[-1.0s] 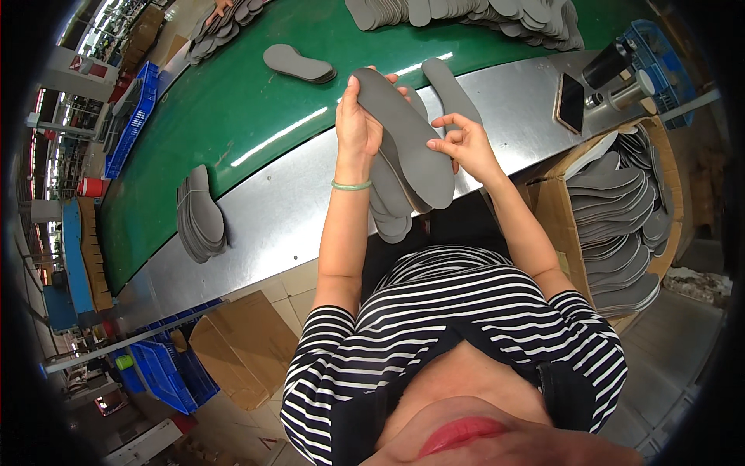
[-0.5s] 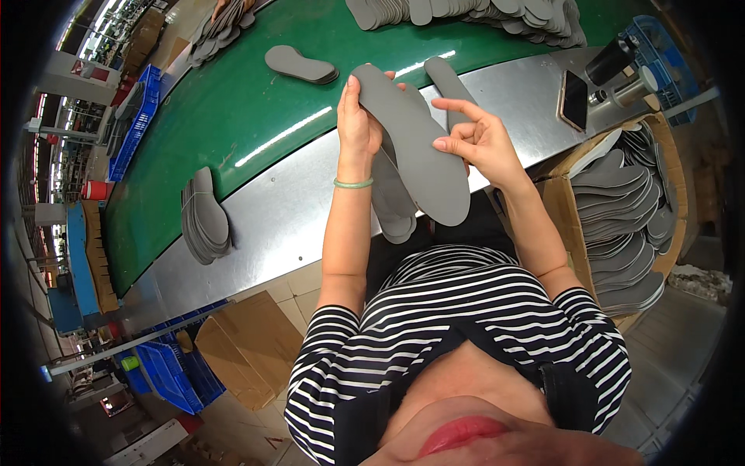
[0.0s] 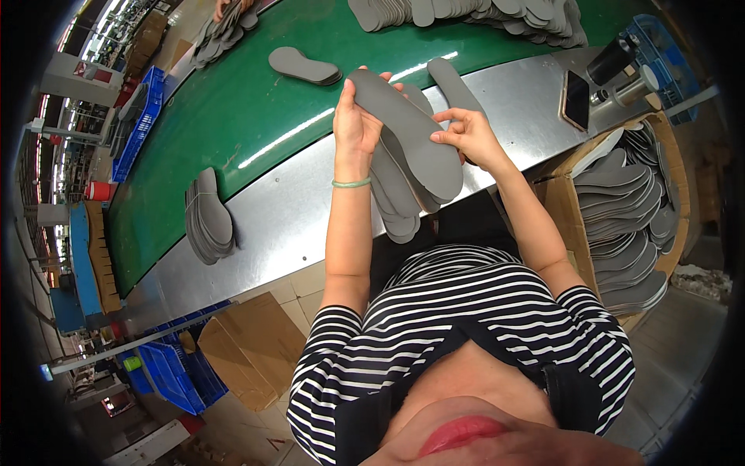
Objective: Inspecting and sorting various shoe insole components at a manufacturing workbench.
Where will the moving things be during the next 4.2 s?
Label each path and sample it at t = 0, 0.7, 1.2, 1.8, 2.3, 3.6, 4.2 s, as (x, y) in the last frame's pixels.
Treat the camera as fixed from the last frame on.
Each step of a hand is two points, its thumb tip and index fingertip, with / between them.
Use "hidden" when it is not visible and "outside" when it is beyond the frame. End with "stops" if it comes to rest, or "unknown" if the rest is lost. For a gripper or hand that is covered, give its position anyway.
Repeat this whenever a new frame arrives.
gray shoe insole: (411, 132) (406, 130) (422, 140) (424, 133) (430, 140) (389, 92) (412, 112)
left hand: (345, 80)/(368, 70) (341, 84)/(362, 72) (356, 93)/(324, 74) (418, 116)/(416, 93) (415, 133)/(414, 110) (397, 140)/(405, 129) (349, 140)/(333, 126)
right hand: (432, 135)/(434, 120) (431, 132)/(432, 133) (445, 129)/(445, 131) (450, 108)/(459, 93) (452, 84)/(455, 69) (408, 141)/(408, 125) (439, 178)/(432, 135)

